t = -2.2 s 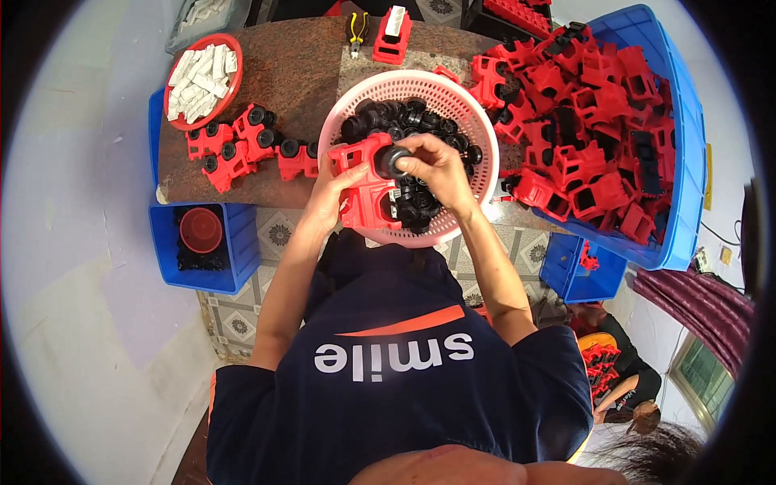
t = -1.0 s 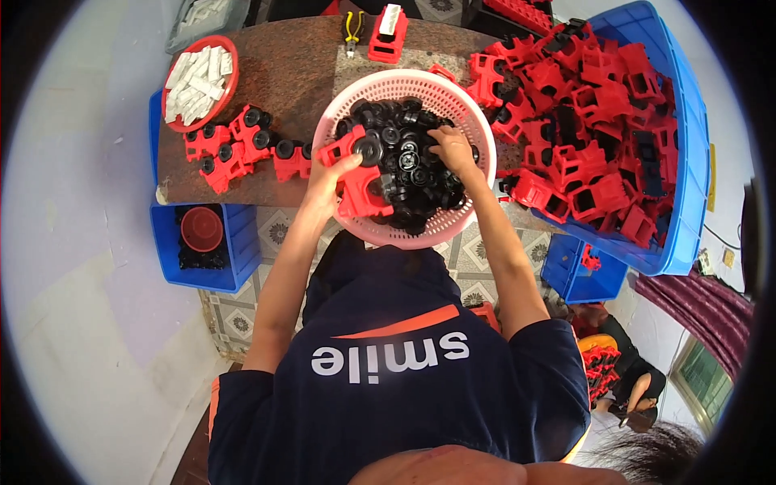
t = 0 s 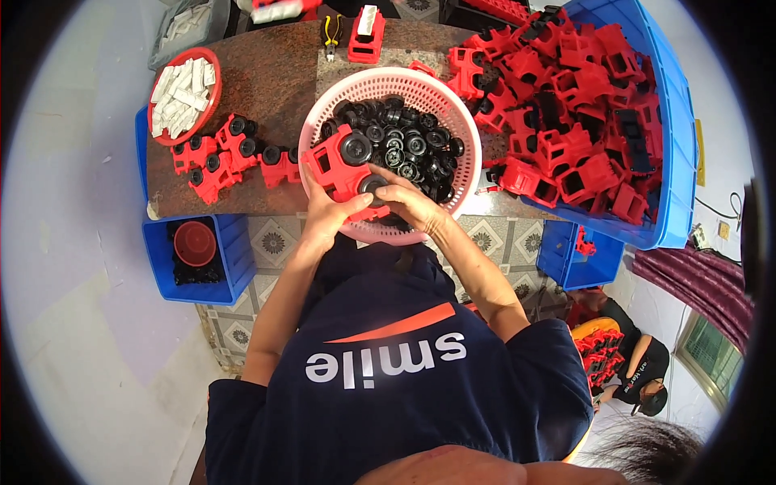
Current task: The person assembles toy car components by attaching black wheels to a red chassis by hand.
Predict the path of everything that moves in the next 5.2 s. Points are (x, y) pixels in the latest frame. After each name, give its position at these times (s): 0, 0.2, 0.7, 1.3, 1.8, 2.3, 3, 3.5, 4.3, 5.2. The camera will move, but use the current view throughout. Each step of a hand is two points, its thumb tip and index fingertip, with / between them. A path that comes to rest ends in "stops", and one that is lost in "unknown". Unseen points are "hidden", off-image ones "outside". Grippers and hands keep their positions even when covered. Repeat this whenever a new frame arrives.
red toy car chassis: (346, 172) (342, 177) (333, 227) (350, 190) (347, 206) (349, 202) (349, 206) (347, 211) (332, 175) (255, 123)
black toy wheel: hidden hidden hidden (376, 174) (374, 189) (372, 188) (373, 189) (364, 195) (345, 145) hidden
left hand: (370, 198)/(317, 153) (367, 201)/(309, 154) (317, 216)/(345, 181) (360, 170)/(341, 147) (355, 195)/(337, 167) (361, 192)/(341, 161) (367, 195)/(347, 164) (355, 196)/(336, 174) (334, 150)/(325, 140) (262, 113)/(235, 119)
right hand: (378, 189)/(363, 168) (379, 197)/(363, 163) (400, 153)/(396, 127) (380, 174)/(384, 160) (379, 184)/(385, 172) (378, 183)/(386, 177) (379, 189)/(386, 180) (382, 176)/(376, 162) (360, 184)/(365, 158) (478, 103)/(488, 86)

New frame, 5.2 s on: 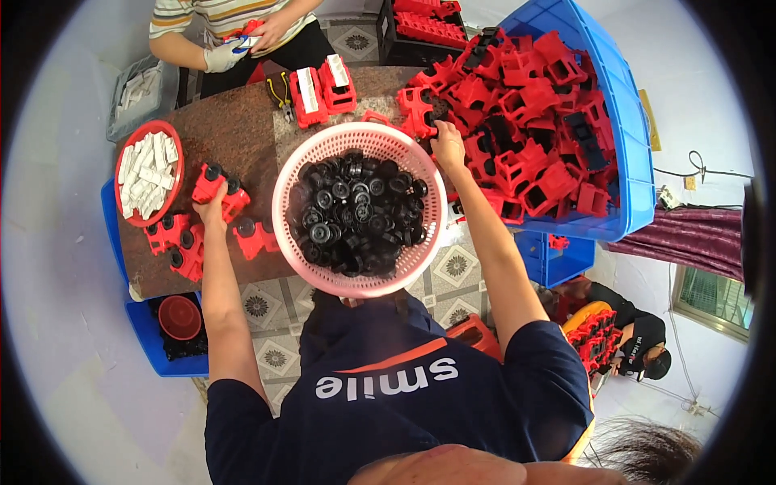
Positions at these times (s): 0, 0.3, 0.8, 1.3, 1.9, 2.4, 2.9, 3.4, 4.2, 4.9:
red toy car chassis: (418, 112) (416, 111) (389, 165) (331, 224) (337, 235) (350, 266) (325, 234) (324, 218) (405, 235) (329, 309)
black toy wheel: hidden hidden hidden hidden (357, 213) (367, 257) (330, 210) (334, 191) (412, 214) hidden
black toy wheel: hidden hidden hidden hidden hidden hidden hidden (361, 229) (402, 253) hidden
left hand: (225, 184)/(199, 192) (231, 187)/(203, 194) (400, 176)/(367, 148) (312, 221)/(297, 203) (333, 214)/(313, 195) (359, 264)/(324, 228) (325, 219)/(309, 199) (331, 202)/(304, 181) (399, 259)/(390, 203) (306, 266)/(332, 244)
right hand: (431, 137)/(437, 119) (426, 134)/(427, 126) (417, 205)/(418, 192) (363, 177)/(367, 158) (362, 213)/(362, 199) (367, 256)/(356, 222) (397, 184)/(393, 172) (365, 227)/(367, 215) (415, 261)/(416, 229) (358, 324)/(344, 292)

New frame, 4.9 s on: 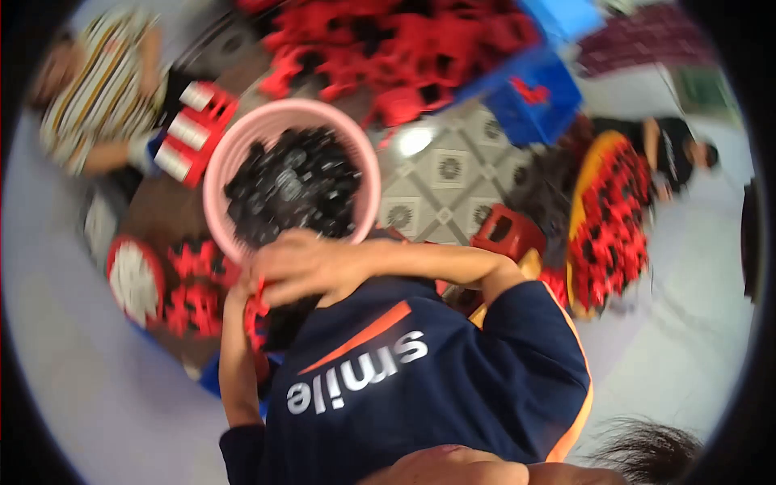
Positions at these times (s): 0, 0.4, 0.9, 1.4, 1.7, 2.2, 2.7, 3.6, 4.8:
red toy car chassis: (264, 315) (272, 297) (270, 256) (287, 275) (286, 275) (248, 251) (246, 256) (179, 267) (188, 264)
red toy car chassis: (286, 70) (286, 70) (286, 70) (286, 70) (286, 70) (286, 70) (286, 70) (286, 70) (291, 231)
black toy wheel: hidden hidden (256, 233) (282, 252) (275, 256) (226, 236) (226, 239) (167, 257) (172, 257)
black toy wheel: hidden hidden hidden hidden hidden (263, 204) (255, 259) (191, 261) (191, 264)
left hand: (241, 288)/(266, 250) (241, 293)/(239, 255) (248, 240)/(237, 227) (285, 263)/(245, 239) (278, 264)/(244, 249) (231, 241)/(221, 240) (227, 246)/(213, 252) (188, 264)/(179, 276) (257, 220)/(242, 210)
right hand: (311, 307)/(271, 293) (313, 149)/(312, 143) (262, 227)/(257, 215) (275, 249)/(266, 233) (268, 234)/(265, 228) (281, 204)/(274, 193) (282, 239)/(264, 248) (271, 227)/(265, 209) (294, 176)/(282, 166)

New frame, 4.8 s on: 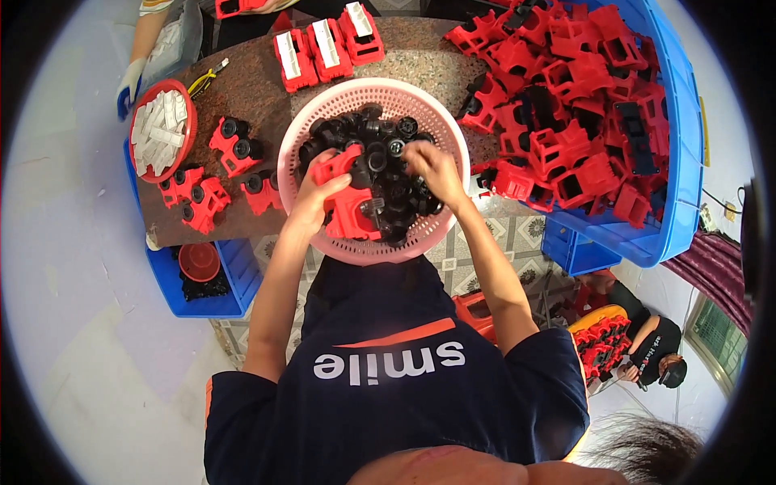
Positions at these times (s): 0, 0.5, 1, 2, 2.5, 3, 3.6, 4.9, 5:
red toy car chassis: (348, 194) (338, 201) (338, 231) (320, 182) (310, 185) (324, 181) (331, 190) (336, 216) (331, 218)
black toy wheel: hidden (385, 157) (354, 228) (322, 167) (312, 168) (340, 166) (374, 195) (356, 214) (351, 223)
black toy wheel: hidden hidden hidden (392, 154) (393, 146) (353, 214) (372, 249) (367, 256) hidden
left hand: (347, 178)/(334, 151) (327, 192)/(313, 171) (336, 232)/(325, 188) (320, 182)/(291, 171) (310, 183)/(281, 172) (333, 182)/(316, 159) (369, 210)/(367, 182) (360, 262)/(309, 196) (351, 261)/(306, 198)
right hand: (403, 166)/(400, 148) (388, 153)/(395, 147) (354, 229)/(359, 182) (387, 167)/(392, 151) (383, 161)/(395, 145) (366, 224)/(351, 218) (371, 249)/(384, 240) (350, 258)/(346, 214) (349, 265)/(348, 211)

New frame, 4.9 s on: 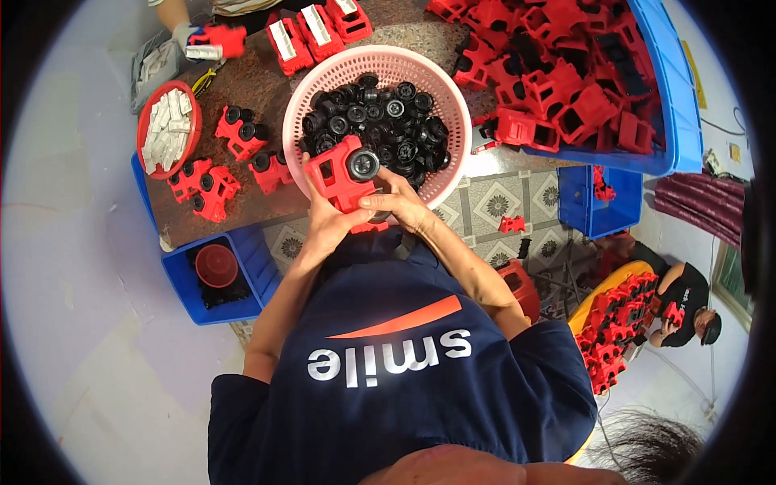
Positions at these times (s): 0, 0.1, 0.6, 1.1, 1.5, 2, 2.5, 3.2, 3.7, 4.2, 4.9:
red toy car chassis: (346, 182) (340, 181) (330, 220) (341, 182) (346, 205) (336, 171) (331, 162) (283, 182) (271, 205) (262, 209) (254, 185)
red toy car chassis: (473, 63) (473, 63) (473, 63) (473, 63) (473, 63) (473, 63) (473, 63) (473, 63) (473, 63) (473, 63) (493, 48)
black toy wheel: hidden hidden hidden (360, 146) (361, 183) (333, 142) (332, 134) (284, 155) (261, 187) (242, 200) (234, 186)
black toy wheel: hidden hidden hidden hidden hidden hidden (359, 168) (309, 192) (286, 216) (261, 196) (252, 172)
left hand: (372, 212)/(315, 157) (362, 208)/(312, 152) (303, 211)/(323, 171) (327, 149)/(323, 144) (361, 189)/(325, 153) (327, 145)/(301, 145) (331, 134)/(293, 133) (285, 187)/(247, 174) (275, 220)/(242, 204) (258, 201)/(253, 199) (308, 141)/(283, 132)
right hand: (360, 204)/(353, 169) (359, 209)/(354, 162) (388, 113)/(384, 95) (360, 144)/(364, 133) (356, 177)/(352, 157) (408, 106)/(409, 95) (353, 170)/(353, 157) (296, 199)/(307, 154) (277, 218)/(280, 177) (371, 123)/(375, 107) (470, 66)/(510, 64)

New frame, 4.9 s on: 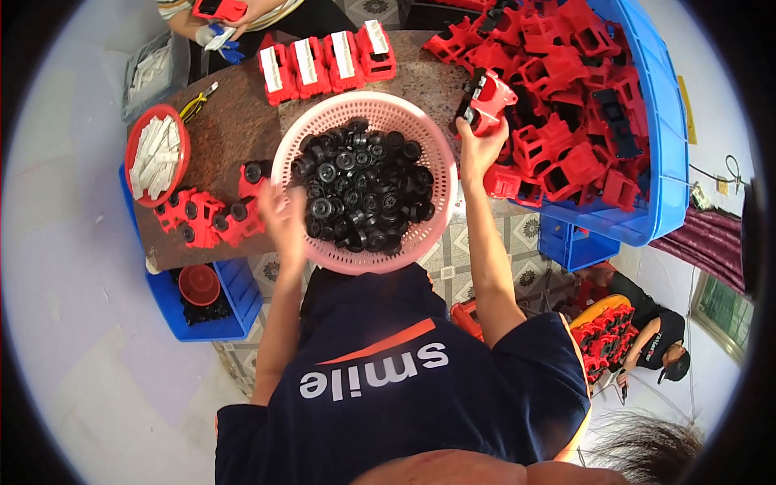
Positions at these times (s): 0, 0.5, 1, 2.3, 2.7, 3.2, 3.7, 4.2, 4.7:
red toy car chassis: (486, 102) (323, 269) (338, 263) (343, 248) (329, 259) (324, 242) (296, 206) (315, 203) (327, 219)
black toy wheel: hidden hidden (382, 151) (359, 233) (338, 246) (327, 220) (295, 179) (321, 179) (335, 195)
black toy wheel: hidden hidden hidden hidden hidden hidden (359, 173) (340, 224) (357, 234)
left hand: (295, 193)/(270, 180) (297, 295)/(312, 241) (321, 277)/(321, 217) (362, 257)/(341, 220) (342, 264)/(331, 237) (323, 233)/(309, 216) (295, 194)/(277, 181) (316, 196)/(291, 174) (352, 240)/(310, 201)
right hand: (461, 118)/(502, 116) (374, 151)/(377, 137) (371, 162)/(379, 138) (354, 236)/(345, 195) (333, 246)/(327, 214) (329, 198)/(320, 188) (364, 168)/(365, 160) (342, 220)/(348, 214) (339, 228)/(343, 196)

